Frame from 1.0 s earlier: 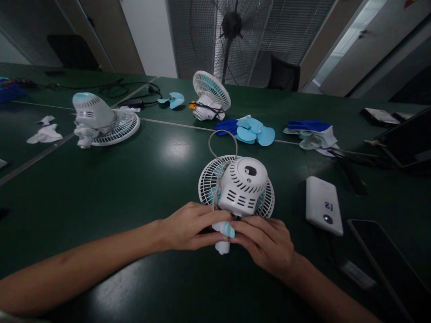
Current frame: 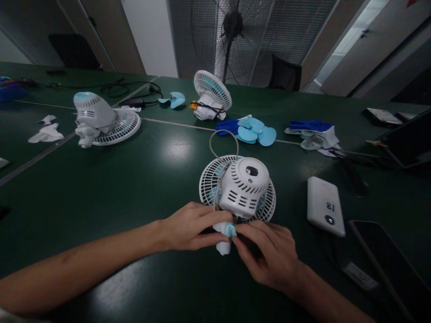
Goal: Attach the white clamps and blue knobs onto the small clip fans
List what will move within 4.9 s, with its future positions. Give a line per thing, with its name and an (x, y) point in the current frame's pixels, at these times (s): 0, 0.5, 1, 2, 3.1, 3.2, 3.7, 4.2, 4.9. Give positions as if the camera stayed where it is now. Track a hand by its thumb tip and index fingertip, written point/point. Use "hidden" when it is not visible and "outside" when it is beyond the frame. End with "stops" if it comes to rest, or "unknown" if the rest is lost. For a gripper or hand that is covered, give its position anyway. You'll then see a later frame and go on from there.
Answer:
white clip fan with open motor top: (240, 188) (241, 190) (201, 142) (180, 120) stops
small blue knob: (231, 231) (231, 234) (195, 160) (179, 131) stops
white clip fan with blue cap: (104, 118) (104, 118) (104, 118) (106, 116) (131, 157) (144, 169) (247, 193) (261, 191) (261, 192)
white plastic clamp: (85, 137) (85, 137) (85, 137) hidden (138, 191) (149, 208) (185, 226) (231, 249) (231, 249)
left hand: (225, 242)/(232, 223) (226, 241)/(232, 222) (193, 166)/(194, 153) (105, 134)/(91, 124) (138, 178)/(130, 176) (145, 198)/(139, 197) (242, 250)/(250, 248) (186, 155)/(188, 143) (185, 155)/(179, 149)
right hand: (237, 237)/(235, 232) (237, 230)/(238, 239) (239, 229)/(239, 241) (235, 237)/(238, 249) (232, 237)/(236, 248) (232, 235)/(232, 242) (265, 239)/(262, 219) (266, 226)/(255, 206) (259, 228)/(256, 210)

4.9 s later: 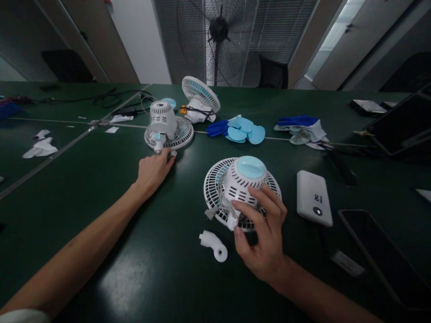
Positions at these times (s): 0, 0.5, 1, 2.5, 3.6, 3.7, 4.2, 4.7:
white plastic clamp: (213, 245) (213, 245) (218, 245) (218, 241) (224, 238) (225, 237) (223, 234) (223, 229)
white knob bolt: hidden (240, 228) (246, 226) (252, 226) (254, 232) (256, 231) (250, 232) (249, 230)
left hand: (175, 159)/(170, 153) (225, 226)/(240, 218) (219, 257)/(223, 250) (219, 263)/(211, 227) (228, 278)/(221, 228) (227, 271)/(221, 226) (224, 261)/(220, 224) (223, 258)/(220, 220)
right hand: (242, 223)/(237, 205) (243, 232)/(243, 220) (259, 225)/(255, 227) (262, 228)/(258, 226) (265, 234)/(261, 231) (266, 234)/(262, 231) (260, 237)/(254, 235) (257, 233)/(255, 235)

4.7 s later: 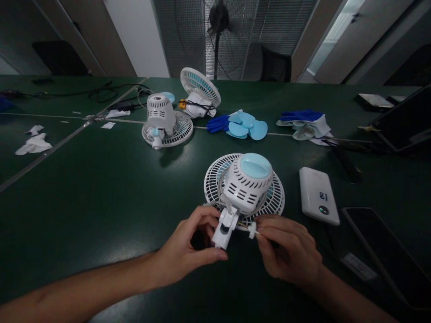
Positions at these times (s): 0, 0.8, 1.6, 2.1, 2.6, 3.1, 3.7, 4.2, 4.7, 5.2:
white knob bolt: (252, 231) (241, 234) (240, 227) (241, 224) (242, 230) (239, 225) (238, 226) stops
left hand: (225, 261)/(221, 220) (222, 251)/(219, 216) (225, 255)/(223, 219) (225, 256)/(224, 219) (226, 261)/(226, 220) (225, 261)/(226, 218) (222, 260)/(226, 220) (222, 252)/(224, 222) (217, 240)/(223, 222) (215, 229)/(219, 222)
right hand: (261, 234)/(259, 236) (250, 240)/(249, 243) (250, 232)/(247, 232) (251, 230)/(247, 230) (250, 232)/(246, 233) (250, 231)/(246, 231) (246, 231)/(247, 236) (253, 233)/(246, 230) (252, 234)/(245, 231) (247, 233)/(244, 229)

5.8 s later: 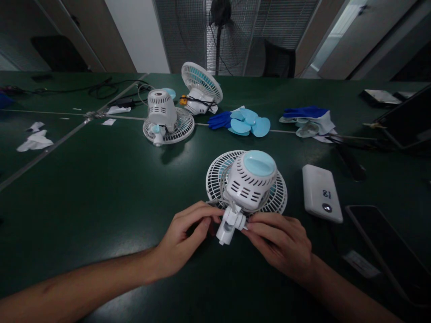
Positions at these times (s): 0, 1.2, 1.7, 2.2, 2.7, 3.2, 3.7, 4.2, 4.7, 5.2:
left hand: (210, 222)/(226, 216) (218, 218)/(221, 214) (218, 217)/(222, 214) (218, 218)/(224, 217) (217, 219)/(225, 218) (216, 227)/(237, 218) (212, 226)/(238, 222) (215, 227)/(238, 220) (221, 227)/(224, 210) (215, 238)/(225, 213)
right hand: (250, 230)/(248, 228) (247, 230)/(246, 229) (259, 237)/(246, 230) (264, 242)/(244, 237) (255, 227)/(245, 228) (253, 231)/(248, 226) (266, 241)/(246, 230) (252, 232)/(244, 227) (251, 226)/(244, 222) (250, 227)/(244, 222)

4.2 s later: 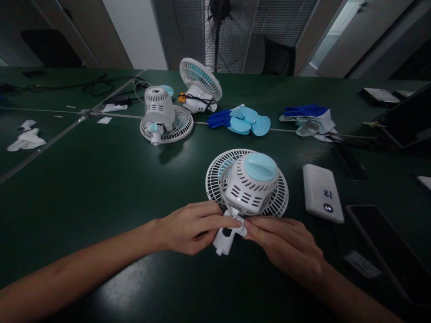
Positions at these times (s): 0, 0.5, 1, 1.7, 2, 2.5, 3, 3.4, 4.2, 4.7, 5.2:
left hand: (216, 230)/(239, 222) (222, 230)/(225, 212) (216, 241)/(226, 215) (212, 235)/(228, 220) (212, 238)/(230, 217) (211, 239)/(230, 216) (215, 244)/(231, 216) (220, 247)/(230, 217) (222, 244)/(229, 217) (222, 243)/(227, 220) (222, 238)/(225, 221)
right hand: (254, 234)/(246, 230) (253, 228)/(246, 225) (252, 229)/(246, 225) (248, 226)/(246, 233) (252, 227)/(251, 226) (249, 232)/(249, 229) (253, 232)/(251, 228) (250, 233)/(250, 226) (257, 232)/(248, 230) (249, 230)/(245, 225) (246, 231)/(244, 224)

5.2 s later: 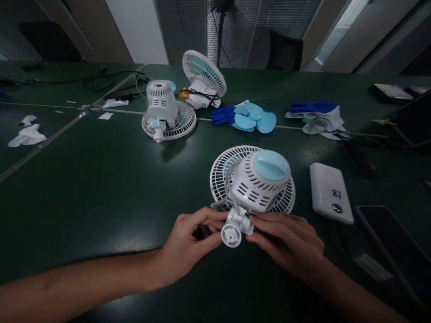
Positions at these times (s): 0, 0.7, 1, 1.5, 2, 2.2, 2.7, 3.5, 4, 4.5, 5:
white plastic clamp: (234, 229) (239, 222) (240, 235) (236, 234) (234, 233) (234, 233) (238, 221) (238, 235) (236, 231) (241, 216) (242, 221)
left hand: (228, 238)/(230, 221) (232, 232)/(230, 221) (231, 241)/(232, 221) (230, 241)/(233, 222) (231, 241)/(232, 222) (231, 239)/(230, 222) (233, 231)/(228, 221) (231, 237)/(231, 219) (231, 235)/(230, 216) stops
right hand: (252, 231)/(251, 225) (259, 227)/(255, 232) (266, 236)/(256, 233) (269, 243)/(255, 241) (274, 245)/(253, 236) (268, 241)/(253, 232) (254, 226)/(255, 238) (265, 234)/(256, 239) (271, 239)/(257, 232) (258, 227)/(258, 225) (258, 232)/(255, 224)

